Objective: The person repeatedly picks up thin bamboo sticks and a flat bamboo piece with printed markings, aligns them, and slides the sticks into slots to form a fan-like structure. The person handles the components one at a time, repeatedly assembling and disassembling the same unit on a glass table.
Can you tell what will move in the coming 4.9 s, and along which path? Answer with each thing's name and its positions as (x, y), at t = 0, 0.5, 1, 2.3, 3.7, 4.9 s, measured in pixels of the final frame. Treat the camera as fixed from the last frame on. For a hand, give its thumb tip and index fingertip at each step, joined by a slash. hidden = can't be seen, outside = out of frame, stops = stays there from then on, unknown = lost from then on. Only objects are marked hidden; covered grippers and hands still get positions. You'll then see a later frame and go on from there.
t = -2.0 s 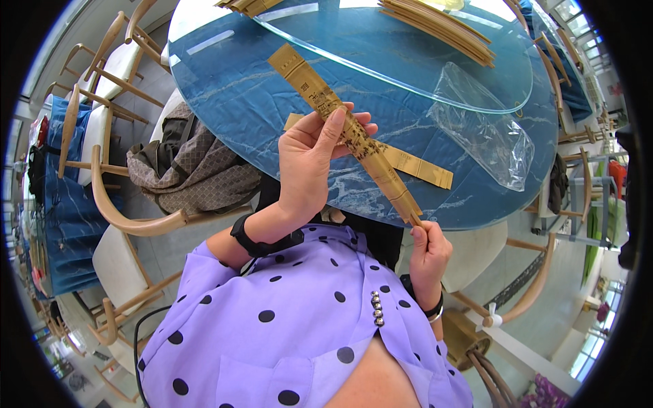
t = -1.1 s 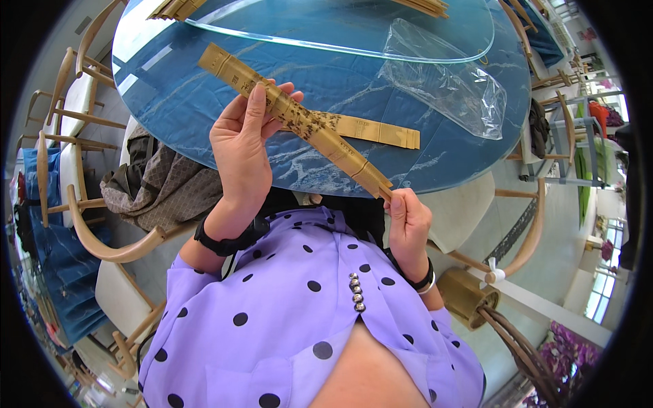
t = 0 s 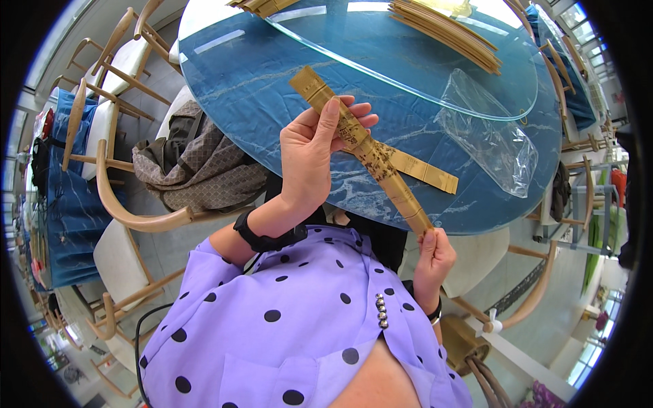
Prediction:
gold printed paper sleeve with chopsticks inside: (362, 148) (364, 152) (371, 154) (370, 150) (375, 151) outside
left hand: (331, 100)/(353, 101) (321, 93)/(341, 97) (352, 118)/(371, 116) (370, 118)/(384, 119) (378, 121)/(390, 121) outside
right hand: (429, 229)/(421, 239) (407, 237)/(409, 230) (378, 243)/(385, 241) (365, 235)/(379, 227) (369, 229)/(379, 215) (396, 214)/(406, 207)

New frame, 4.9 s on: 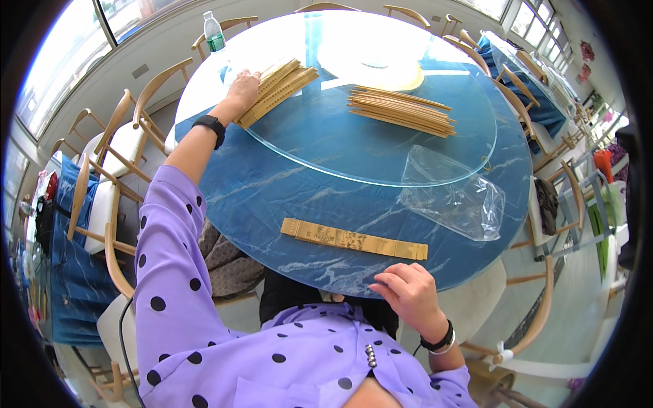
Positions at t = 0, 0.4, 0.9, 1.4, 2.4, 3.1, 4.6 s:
gold printed paper chopstick sleeve: (353, 241) (353, 241) (353, 241) (353, 241) (353, 241) (364, 241) (323, 264)
pair of bamboo chopsticks: hidden hidden hidden (402, 125) (386, 238) (435, 266) (403, 265)
left hand: (255, 82)/(256, 75) (277, 88)/(265, 77) (292, 154)/(281, 129) (300, 236)/(299, 220) (292, 218)/(319, 186) (374, 258)/(382, 228) (365, 304)/(382, 269)
right hand: (374, 287)/(381, 280) (421, 215)/(426, 213) (408, 121)/(411, 117) (404, 124)/(408, 120) (390, 244)/(386, 232) (423, 265)/(436, 269) (383, 289)/(377, 285)

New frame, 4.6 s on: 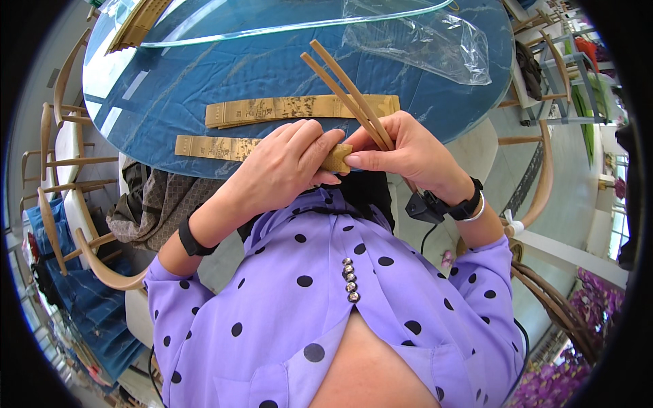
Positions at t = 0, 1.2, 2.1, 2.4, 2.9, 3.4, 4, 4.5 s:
gold printed paper chopstick sleeve: (260, 151) (256, 134) (258, 101) (247, 78) (247, 83) (211, 92) (228, 85) (232, 91)
pair of bamboo chopsticks: (369, 120) (415, 130) (411, 135) (379, 135) (374, 143) (346, 137) (337, 135) (329, 134)
left hand: (334, 187)/(342, 133) (323, 153)/(324, 120) (300, 137)/(283, 115) (268, 94)/(293, 116) (282, 95)/(308, 110) (227, 92)/(259, 91) (256, 97)/(283, 93) (266, 101)/(289, 94)
right hand: (349, 160)/(342, 156) (404, 139)/(420, 126) (385, 143)/(405, 124) (354, 142)/(371, 115) (349, 146)/(361, 118) (387, 172)/(394, 143) (386, 176)/(391, 155) (381, 178)/(386, 157)

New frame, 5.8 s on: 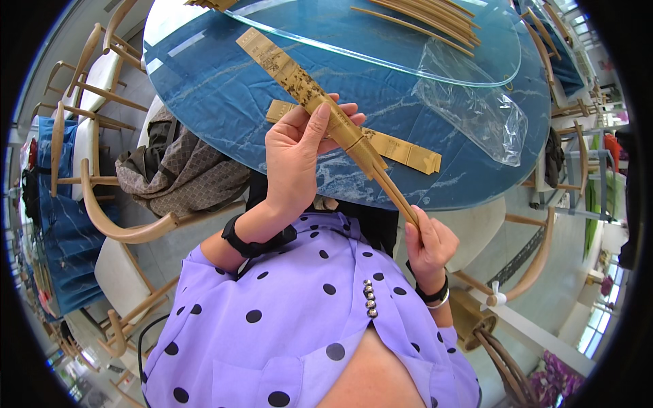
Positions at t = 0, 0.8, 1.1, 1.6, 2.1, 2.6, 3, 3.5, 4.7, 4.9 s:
gold printed paper chopstick sleeve: (312, 98) (322, 104) (321, 105) (323, 109) (328, 117) (329, 120) (321, 112) (320, 118) (336, 128) (335, 128)
left hand: (325, 105)/(340, 100) (337, 118)/(356, 114) (322, 105)/(343, 104) (319, 103)/(340, 102) (326, 109)/(345, 107) (329, 115)/(347, 115) (312, 100)/(335, 96) stops

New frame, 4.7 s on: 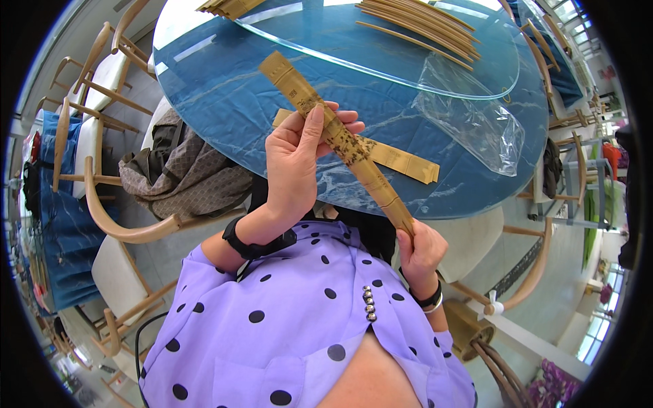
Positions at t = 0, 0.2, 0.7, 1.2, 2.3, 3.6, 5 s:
left hand: (314, 107)/(338, 107) (314, 110)/(338, 110) (300, 94)/(325, 91) (307, 102)/(334, 101) (298, 93)/(328, 95) (340, 117)/(359, 116) (351, 127)/(370, 129)
right hand: (394, 229)/(407, 218) (394, 226)/(407, 217) (408, 229)/(413, 232) (408, 229)/(412, 228) (397, 232)/(407, 222) (357, 226)/(360, 211) (350, 220)/(355, 208)

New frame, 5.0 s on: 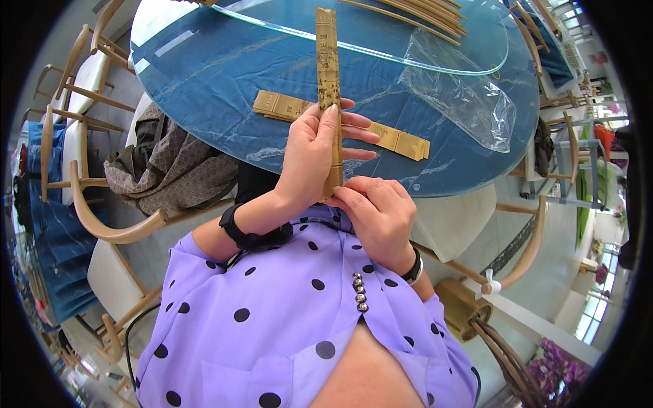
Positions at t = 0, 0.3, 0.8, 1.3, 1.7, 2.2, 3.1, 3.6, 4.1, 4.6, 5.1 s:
gold printed paper chopstick sleeve: (330, 104) (327, 96) outside outside outside outside hidden hidden hidden hidden hidden
gold printed paper chopstick sleeve: (345, 123) (345, 123) (345, 123) (345, 123) (345, 123) (345, 123) (345, 123) (345, 123) (348, 129) (349, 135) (324, 147)
pair of bamboo chopsticks: hidden hidden hidden hidden (395, 16) (394, 14) (388, 138) (416, 179) (443, 160) (428, 150) (419, 152)
left hand: (334, 104)/(354, 106) (331, 105)/(351, 105) outside outside outside (284, 125)/(279, 94) (295, 103)/(312, 97) (357, 140)/(362, 128) (364, 142)/(377, 121) (374, 172)/(389, 125) (380, 201)/(397, 159)
right hand: (338, 201)/(343, 187) (337, 202)/(336, 189) (360, 186)/(376, 170) (403, 145)/(417, 137) (412, 31)/(419, 20) (406, 23)/(410, 21) (398, 154)/(403, 135) (410, 185)/(420, 173) (441, 168)/(439, 173) (410, 164)/(402, 167) (399, 185)/(391, 184)

